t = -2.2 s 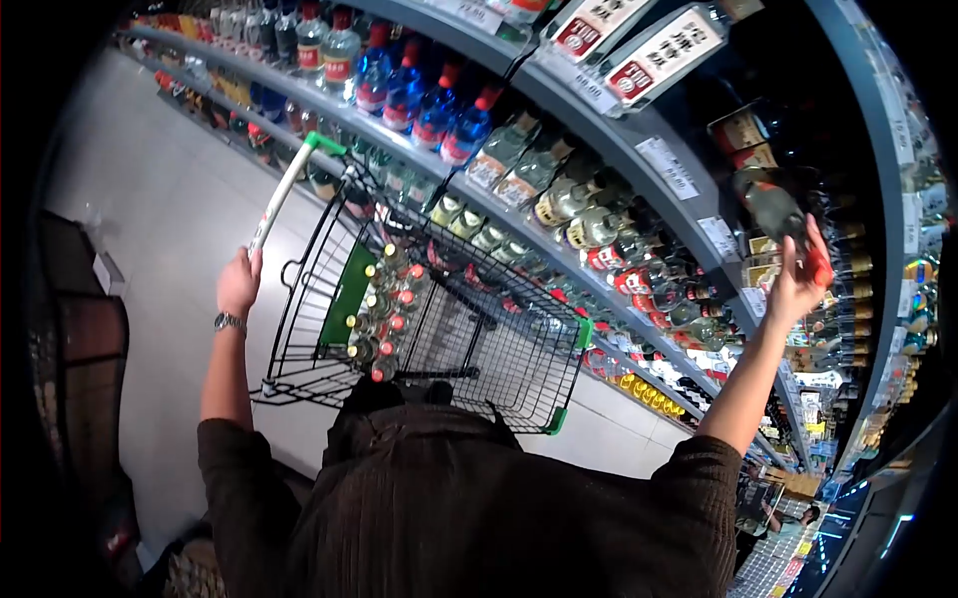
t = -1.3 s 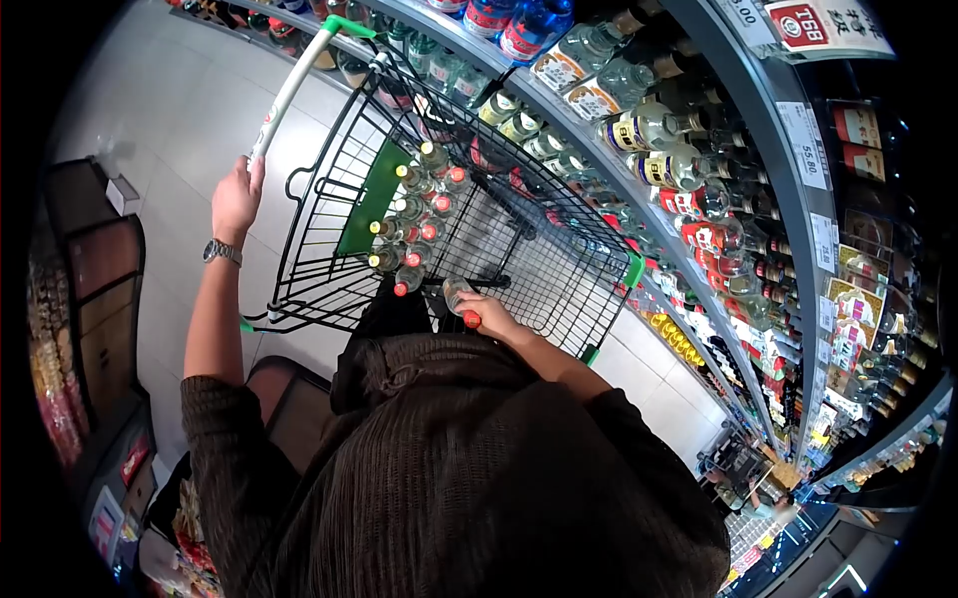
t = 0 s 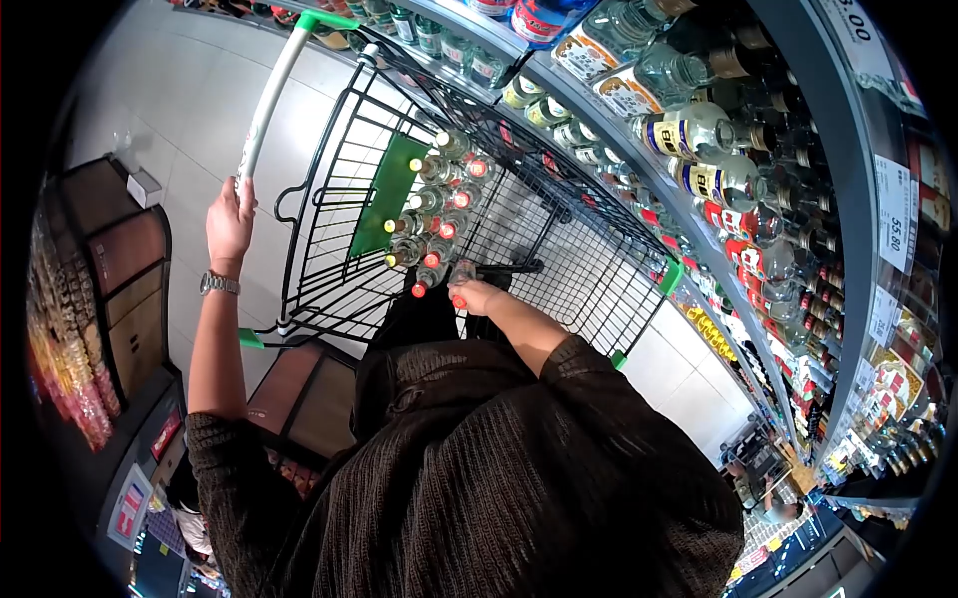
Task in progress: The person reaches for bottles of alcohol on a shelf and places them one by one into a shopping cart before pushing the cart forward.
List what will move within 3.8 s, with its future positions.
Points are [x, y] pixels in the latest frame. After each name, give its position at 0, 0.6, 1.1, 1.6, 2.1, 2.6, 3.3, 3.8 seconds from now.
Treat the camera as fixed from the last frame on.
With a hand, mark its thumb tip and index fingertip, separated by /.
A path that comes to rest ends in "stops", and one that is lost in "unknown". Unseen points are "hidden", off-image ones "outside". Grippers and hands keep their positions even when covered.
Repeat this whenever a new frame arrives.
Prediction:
black wire shopping cart with green trim: [472, 227] [466, 233] [494, 253] [487, 257] [489, 255] [484, 261] [479, 252] [460, 233]
clear liquor bottle with red cap: [939, 207] [939, 207] [939, 207] [939, 207] [938, 216] [950, 347] [571, 344] [493, 264]
right hand: [467, 305]/[452, 299] [492, 302]/[486, 265] unknown

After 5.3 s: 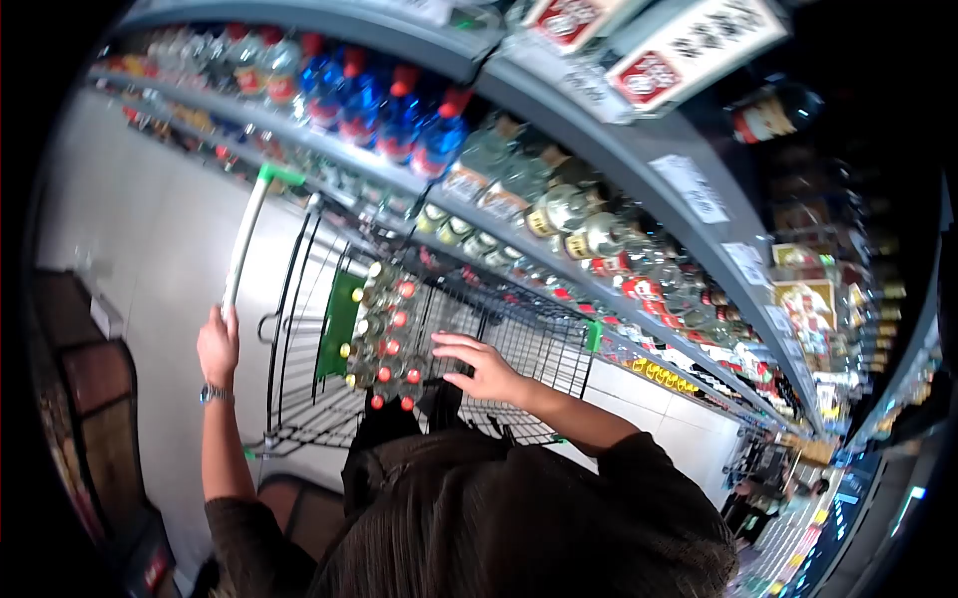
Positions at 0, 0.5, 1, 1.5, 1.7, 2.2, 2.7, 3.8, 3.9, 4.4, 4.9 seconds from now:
black wire shopping cart with green trim: [427, 341] [433, 349] [433, 350] [424, 356] [420, 350] [404, 349] [392, 327] [420, 353] [427, 350] [429, 355] [422, 352]
clear liquor bottle with red cap: hidden hidden hidden [825, 220] [813, 305] [472, 357] [427, 347] [421, 343] stops
right hand: [450, 379]/[436, 354] [847, 122]/[867, 129] [810, 95]/[812, 98] [831, 255]/[852, 249] [844, 410]/[872, 399] [478, 384]/[474, 368] [429, 358]/[418, 352] [503, 335]/[501, 314] [673, 271]/[692, 254] [813, 80]/[820, 86] [806, 87]/[815, 84]

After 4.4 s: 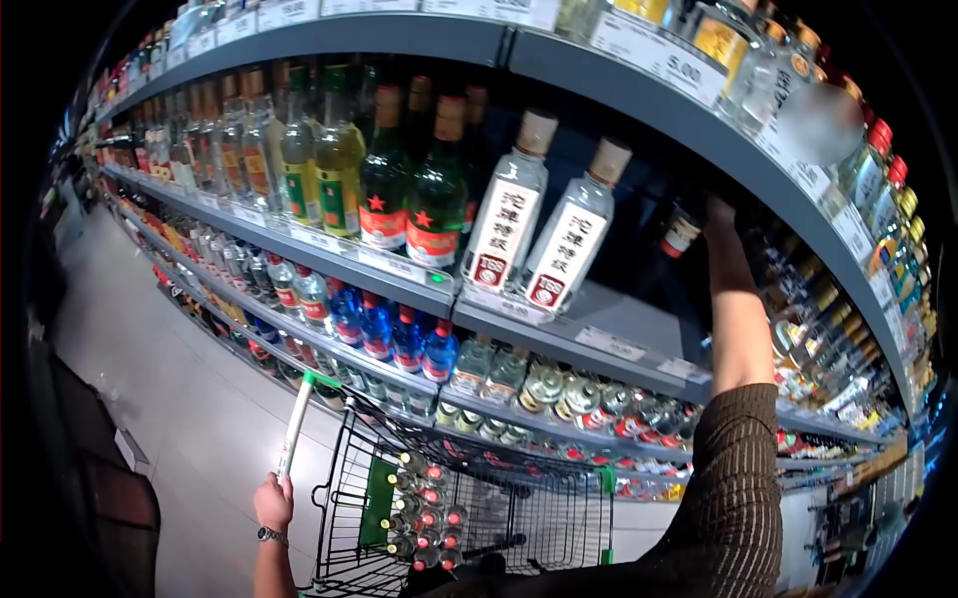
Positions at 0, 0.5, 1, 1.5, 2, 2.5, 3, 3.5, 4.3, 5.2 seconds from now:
black wire shopping cart with green trim: [461, 516] [454, 514] [459, 522] [448, 516] [434, 510] [429, 484] [428, 484] [443, 507] [479, 532] [478, 540]
clear liquor bottle with red cap: [683, 229] [683, 229] [707, 269] [701, 434] [501, 502] [466, 498] [463, 500] stops
left hand: [285, 478]/[277, 487] [286, 479]/[278, 487] [285, 477]/[277, 487] [286, 476]/[277, 484] [286, 476]/[278, 487] [287, 475]/[278, 486] [287, 475]/[277, 483] [287, 476]/[279, 485] [284, 497]/[276, 493] [291, 569]/[273, 564]
right hand: [699, 181]/[710, 179] [701, 187]/[708, 179] [710, 266]/[716, 255] [781, 461]/[781, 448] [493, 512]/[493, 505] [456, 505]/[451, 497] [454, 504]/[447, 490] [510, 539]/[510, 530] [590, 562]/[591, 547] [591, 583]/[594, 568]

